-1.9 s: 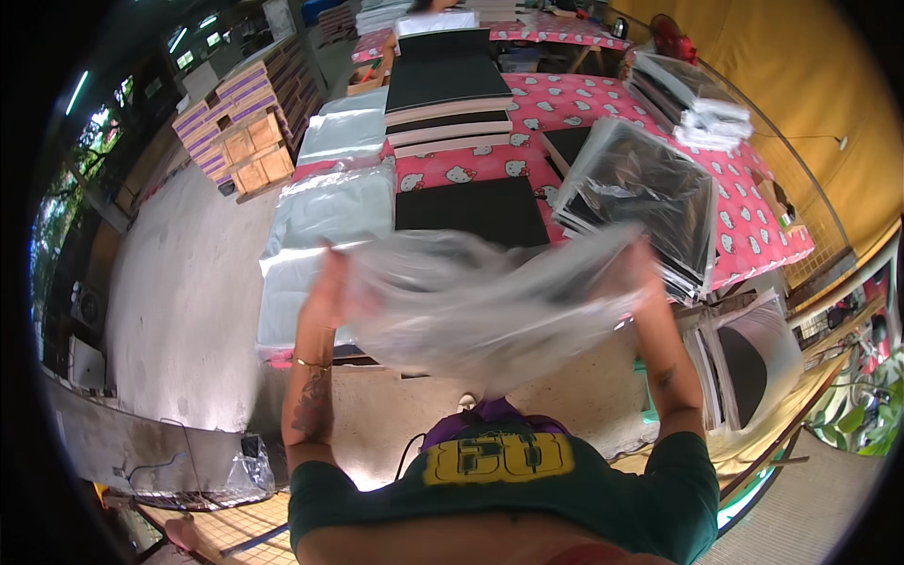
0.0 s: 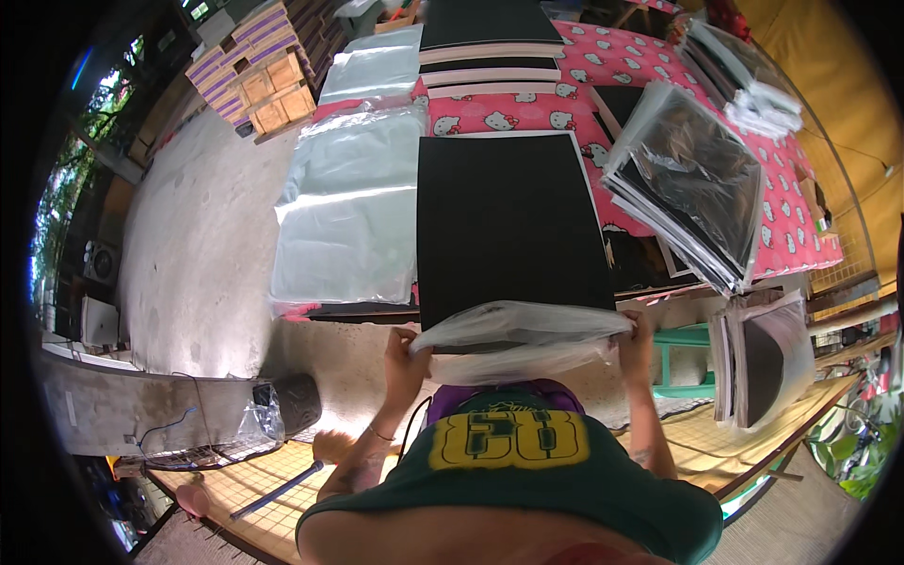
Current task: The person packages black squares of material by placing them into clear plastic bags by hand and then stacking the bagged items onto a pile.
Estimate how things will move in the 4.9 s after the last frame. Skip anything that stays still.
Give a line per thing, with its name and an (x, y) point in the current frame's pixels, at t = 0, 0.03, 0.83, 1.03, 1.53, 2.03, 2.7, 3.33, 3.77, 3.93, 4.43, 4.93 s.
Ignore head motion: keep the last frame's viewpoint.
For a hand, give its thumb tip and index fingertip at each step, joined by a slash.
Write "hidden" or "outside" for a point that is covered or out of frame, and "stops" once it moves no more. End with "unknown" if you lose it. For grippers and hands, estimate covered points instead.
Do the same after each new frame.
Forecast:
black and white board: (508, 237) (507, 237) (486, 102) (497, 87) (521, 87) (726, 150) (692, 176) stops
clear plastic bag: (516, 339) (517, 339) (488, 61) (497, 69) (523, 74) (728, 144) (692, 173) stops
clear plastic bag: hidden hidden hidden hidden hidden hidden (355, 200) (394, 228) (474, 236) (600, 237) (506, 241) (613, 217)
left hand: (425, 351)/(414, 320) (422, 348)/(414, 317) (354, 128)/(360, 123) (385, 157)/(390, 150) (431, 167)/(427, 167) (640, 138)/(638, 148) (382, 257)/(374, 253) (404, 230)/(401, 228) (275, 199)/(273, 200) (180, 218)/(173, 222) (405, 218)/(413, 223) (180, 207)/(183, 204)
right hand: (620, 341)/(619, 315) (622, 339)/(620, 315) (644, 111)/(636, 107) (617, 151)/(610, 148) (599, 192)/(597, 187) (765, 249)/(760, 247) (681, 247)/(699, 230) (464, 239)/(458, 236) (661, 233)/(645, 225) (725, 247)/(706, 229) (606, 253)/(600, 256) (766, 240)/(751, 227)

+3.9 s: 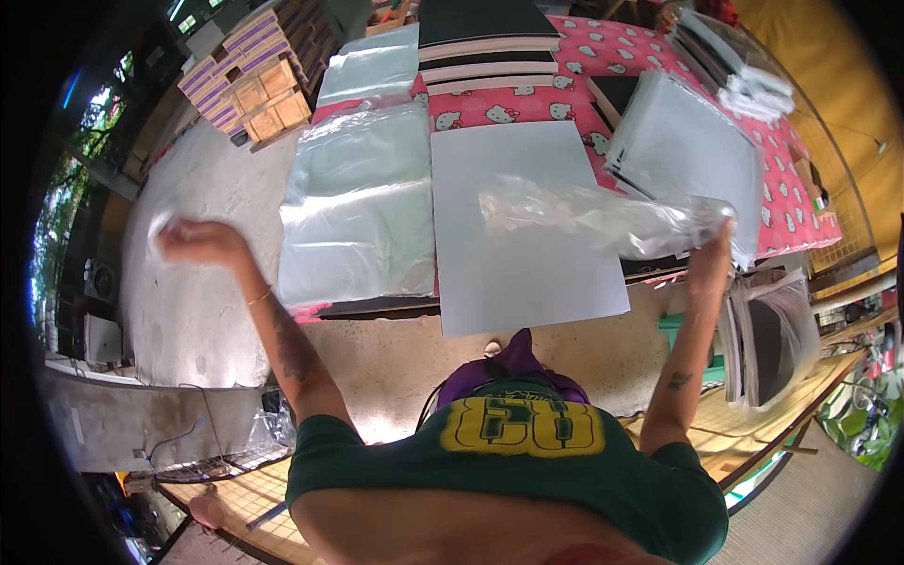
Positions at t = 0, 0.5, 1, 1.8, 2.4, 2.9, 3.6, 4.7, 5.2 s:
black and white board: (523, 226) (523, 226) (523, 226) (523, 226) (523, 226) (523, 226) (527, 232) (536, 204) (505, 107)
clear plastic bag: (607, 219) (515, 230) (620, 198) (590, 215) (524, 272) (599, 309) (533, 341) (531, 228) (505, 87)
clear plastic bag: hidden hidden (257, 220) (347, 207) stops
left hand: (182, 221)/(175, 227) (414, 210)/(422, 215) (181, 213)/(184, 209) (474, 175)/(483, 171) (391, 309)/(398, 290) (459, 356)/(461, 360) (442, 344)/(433, 318) (307, 217)/(313, 186) (389, 200)/(396, 194)
right hand: (729, 222)/(709, 206) (617, 233)/(611, 236) (768, 213)/(752, 202) (683, 215)/(679, 175) (672, 268)/(663, 264) (711, 220)/(678, 213) (623, 321)/(629, 288) (775, 209)/(755, 162) (619, 174)/(609, 169)

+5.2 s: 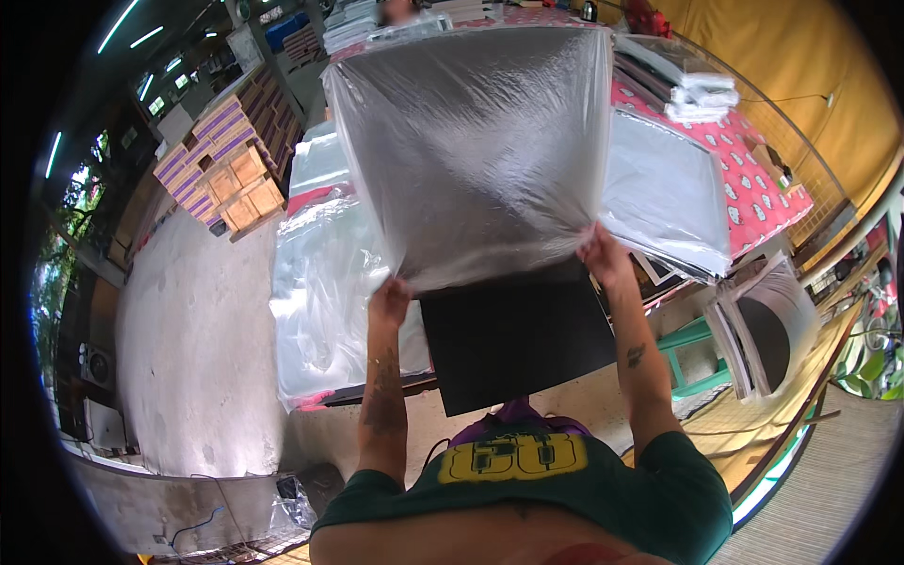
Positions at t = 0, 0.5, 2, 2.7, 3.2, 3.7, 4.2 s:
black and white board: (483, 177) (633, 155) (666, 193) stops
clear plastic bag: (480, 158) (629, 146) (665, 187) stops
clear plastic bag: (332, 290) (332, 290) (502, 259) (495, 251) (521, 296) (549, 292) (578, 338)
clear plastic bag: hidden hidden (459, 355) (357, 279) stops
left hand: (385, 277)/(391, 271) (549, 199)/(546, 195) (426, 338)/(416, 317) (540, 293)/(534, 298) (420, 307)/(416, 299) (466, 300)/(464, 293) (514, 384)/(513, 374)
right hand: (597, 224)/(587, 220) (701, 231)/(703, 227) (571, 251)/(562, 254) (567, 278)/(554, 278) (642, 281)/(624, 263) (635, 283)/(650, 270) (662, 282)/(646, 283)

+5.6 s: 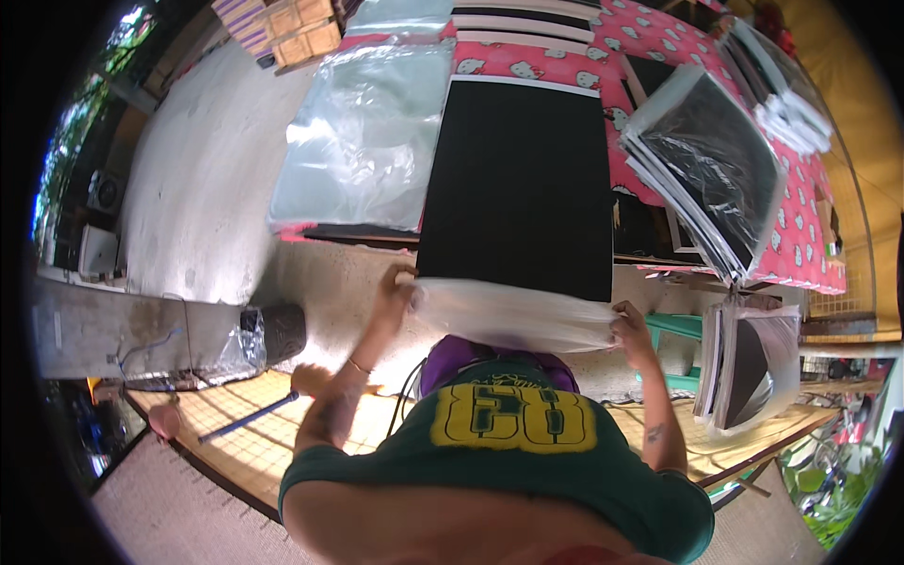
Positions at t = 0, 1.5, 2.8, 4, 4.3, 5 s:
black and white board: (520, 191) (562, 54) (714, 165) stops
clear plastic bag: (511, 314) (565, 41) (715, 162) stops
clear plastic bag: (367, 134) (367, 134) (398, 149) (590, 202) (558, 176) (511, 223)
clear plastic bag: hidden hidden hidden (340, 117) (408, 104) (408, 104)
left hand: (415, 291)/(415, 271) (462, 106)/(460, 104) (441, 149)/(429, 145) (213, 105)/(215, 113) (462, 129)/(456, 121) (445, 167)/(450, 148)
right hand: (616, 330)/(609, 305) (632, 185)/(638, 186) (468, 169)/(460, 165) (741, 262)/(724, 241) (642, 196)/(644, 173) (619, 259)/(612, 239)

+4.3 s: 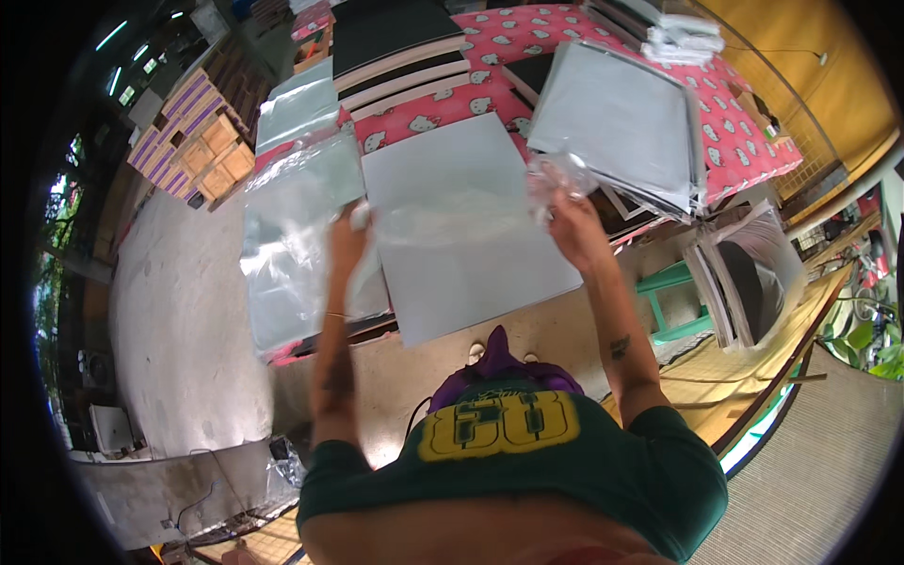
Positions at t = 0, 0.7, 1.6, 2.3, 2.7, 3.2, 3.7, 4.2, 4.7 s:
black and white board: (463, 226) (463, 226) (463, 226) (463, 226) (463, 226) (458, 230) (462, 239) (414, 96) (571, 73)
clear plastic bag: (480, 209) (462, 276) (482, 150) (516, 266) (475, 322) (489, 336) (467, 280) (408, 70) (572, 51)
left hand: (377, 211)/(369, 205) (373, 259)/(371, 239) (357, 242)/(353, 238) (374, 330)/(384, 336) (330, 323)/(349, 328) (403, 361)/(388, 339) (246, 340)/(270, 301) (328, 196)/(332, 193) (475, 131)/(479, 140)
right hand: (556, 192)/(549, 170) (558, 264)/(544, 249) (602, 252)/(618, 223) (617, 220)/(600, 231) (604, 289)/(588, 278) (583, 293)/(576, 268) (689, 207)/(645, 170) (556, 137)/(544, 131) (659, 159)/(661, 158)

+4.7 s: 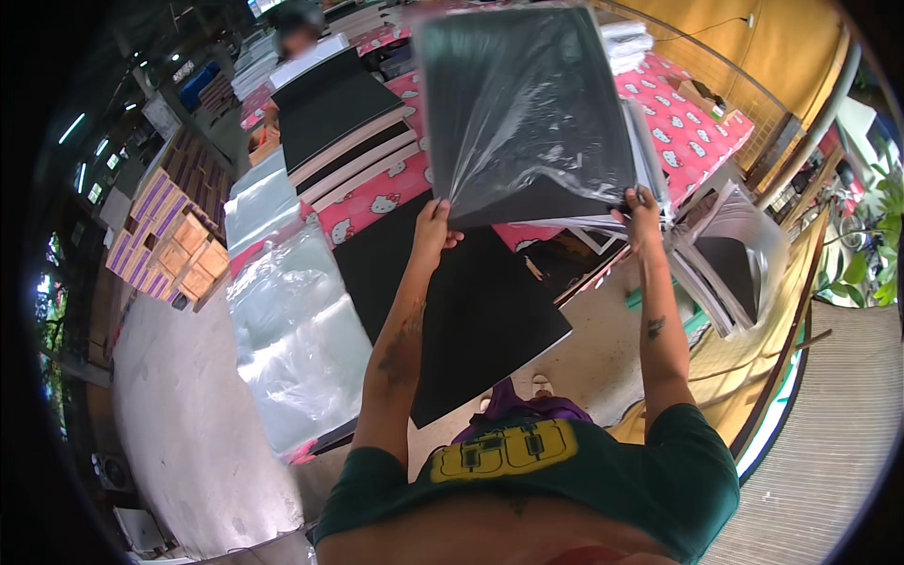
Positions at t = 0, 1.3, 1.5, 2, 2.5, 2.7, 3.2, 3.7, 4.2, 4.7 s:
black and white board: (525, 124) (569, 155) stops
clear plastic bag: (523, 102) (565, 137) stops
clear plastic bag: (294, 332) (348, 335) (391, 315) (444, 307) (495, 347) (492, 305) (529, 329) (442, 355) (494, 375) (496, 386)
left hand: (446, 205)/(451, 212) (379, 322)/(374, 327) (377, 322)/(376, 330) (382, 320)/(384, 329) (468, 329)/(452, 274) (418, 321)/(415, 310) (421, 423)/(420, 408) (346, 408)/(350, 389) (376, 421)/(380, 421) (416, 433)/(398, 414)
right hand: (626, 191)/(628, 187) (408, 323)/(399, 321) (454, 278)/(451, 270) (504, 293)/(483, 297) (517, 329)/(491, 317) (572, 262)/(562, 242) (612, 215)/(581, 230) (587, 286)/(579, 297) (597, 335)/(578, 332) (579, 337)/(568, 309)

